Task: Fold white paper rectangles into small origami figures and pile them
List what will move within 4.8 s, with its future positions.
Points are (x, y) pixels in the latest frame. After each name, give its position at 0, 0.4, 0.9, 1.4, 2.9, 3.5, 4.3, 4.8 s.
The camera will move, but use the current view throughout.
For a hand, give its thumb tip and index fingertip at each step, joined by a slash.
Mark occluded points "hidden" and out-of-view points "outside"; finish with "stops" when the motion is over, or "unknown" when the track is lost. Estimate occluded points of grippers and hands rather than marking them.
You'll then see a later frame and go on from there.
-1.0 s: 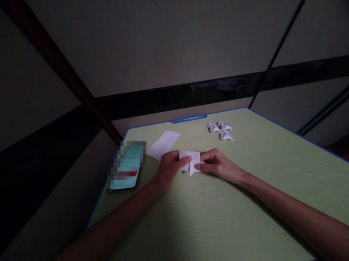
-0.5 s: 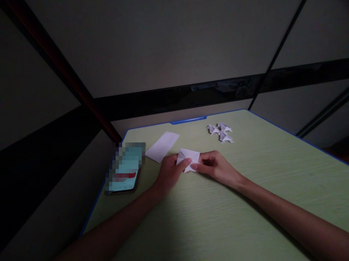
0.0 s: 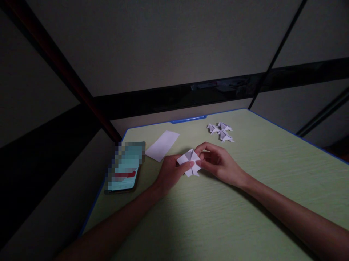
left hand: (194, 162)/(191, 169) (199, 172)/(200, 170) (194, 161)/(196, 165) (192, 161)/(195, 166) (195, 165)/(197, 164) (195, 170)/(197, 170) (194, 163)/(196, 163) (195, 166)/(196, 166)
right hand: (196, 163)/(196, 157) (197, 158)/(199, 158) (194, 165)/(199, 159) (195, 162)/(201, 159) (196, 164)/(197, 167) (198, 168)/(202, 176) (198, 162)/(199, 170) (199, 167)/(197, 173)

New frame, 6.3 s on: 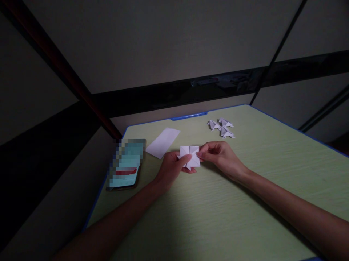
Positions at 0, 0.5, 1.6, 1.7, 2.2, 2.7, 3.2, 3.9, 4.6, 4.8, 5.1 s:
partly folded white origami paper: (190, 157) (189, 157) (187, 157) (187, 157) (188, 157) (189, 162) (191, 158) (191, 160) (191, 159) (193, 162) (194, 163)
left hand: (193, 156)/(196, 158) (193, 155)/(196, 158) (191, 154)/(193, 160) (191, 155)/(193, 161) (193, 156)/(197, 160) (194, 161)/(196, 166) (194, 159)/(198, 159) (192, 161)/(198, 163) (194, 158)/(194, 163) (196, 163)/(195, 168) (197, 162)/(196, 170)
right hand: (196, 156)/(201, 158) (196, 155)/(201, 157) (196, 159)/(198, 158) (193, 161)/(197, 157) (194, 160)/(200, 161) (198, 163)/(201, 165) (195, 162)/(202, 162) (196, 164)/(200, 169) (199, 161)/(195, 161) (199, 163)/(196, 162) (196, 159)/(198, 158)

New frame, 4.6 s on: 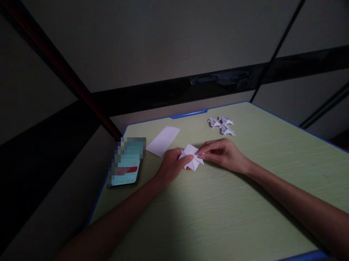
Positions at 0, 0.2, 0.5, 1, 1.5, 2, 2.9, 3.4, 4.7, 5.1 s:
partly folded white origami paper: (191, 157) (193, 160) (194, 160) (193, 160) (193, 159) (193, 159) (193, 159) (194, 159) (195, 155) (199, 162)
right hand: (200, 158)/(196, 158) (200, 161)/(197, 159) (197, 156)/(199, 155) (196, 153)/(197, 156) (197, 152)/(201, 154) (197, 152)/(204, 154) (193, 158)/(200, 160) (199, 151)/(203, 159) (193, 162)/(194, 162) (196, 170)/(195, 169)

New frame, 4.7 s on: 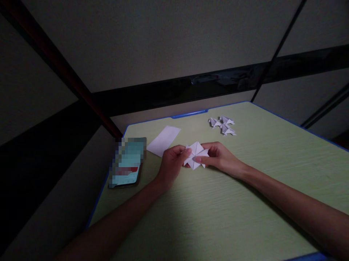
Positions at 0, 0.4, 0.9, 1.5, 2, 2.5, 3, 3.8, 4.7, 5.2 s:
partly folded white origami paper: (196, 155) (200, 162) (200, 158) (198, 152) (194, 150) (195, 146) (195, 155) (196, 161) stops
left hand: (193, 150)/(192, 159) (199, 157)/(193, 163) (197, 156)/(192, 163) (193, 150)/(192, 156) (189, 147)/(188, 153) (190, 148)/(189, 149) (180, 147)/(183, 145) (189, 163)/(197, 170) (188, 163)/(195, 170) (187, 164)/(199, 172)
right hand: (194, 162)/(195, 162) (197, 170)/(196, 169) (198, 160)/(195, 161) (200, 148)/(206, 152) (196, 156)/(202, 152) (198, 150)/(201, 149) (203, 159)/(201, 163) (203, 165)/(202, 171) (202, 164)/(200, 168) (207, 164)/(203, 169)

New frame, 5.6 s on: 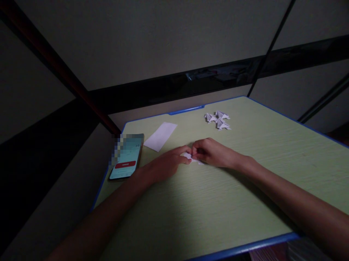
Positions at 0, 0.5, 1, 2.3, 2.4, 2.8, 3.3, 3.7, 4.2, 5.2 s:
partly folded white origami paper: (191, 157) (192, 156) (194, 156) (195, 153) (195, 153) (194, 153) (195, 157) (196, 157) (193, 158) (183, 152)
left hand: (186, 161)/(195, 163) (179, 161)/(193, 166) (179, 162)/(193, 164) (178, 163)/(193, 162) (178, 163)/(193, 162) (181, 161)/(194, 163) (191, 160)/(188, 162) (189, 158)/(187, 152) (189, 158)/(186, 153) (178, 150)/(177, 151)
right hand: (195, 156)/(193, 160) (194, 160)/(198, 158) (197, 161)/(202, 157) (197, 160)/(203, 155) (196, 160)/(203, 155) (193, 158)/(200, 152) (196, 157)/(200, 151) (197, 152)/(198, 150) (197, 153)/(193, 155) (194, 169)/(183, 157)

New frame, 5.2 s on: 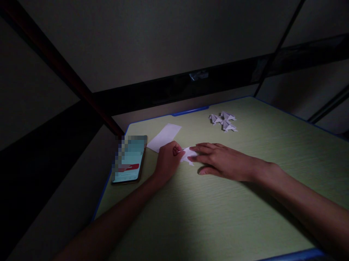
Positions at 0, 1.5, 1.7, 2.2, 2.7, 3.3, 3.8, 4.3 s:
partly folded white origami paper: (189, 155) (192, 155) (192, 156) (191, 155) (191, 154) (191, 154) (192, 150) (193, 147)
left hand: (183, 153)/(182, 154) (186, 158)/(191, 156) (185, 157)/(191, 158) (184, 156)/(189, 157) (186, 157)/(191, 158) (184, 161)/(191, 160) (189, 166)/(194, 154) (196, 172)/(196, 151)
right hand: (200, 174)/(189, 160) (200, 172)/(189, 161) (200, 173)/(190, 160) (201, 171)/(190, 159) (201, 171)/(190, 161) (201, 170)/(193, 162) (201, 164)/(195, 159) (201, 162)/(192, 156)

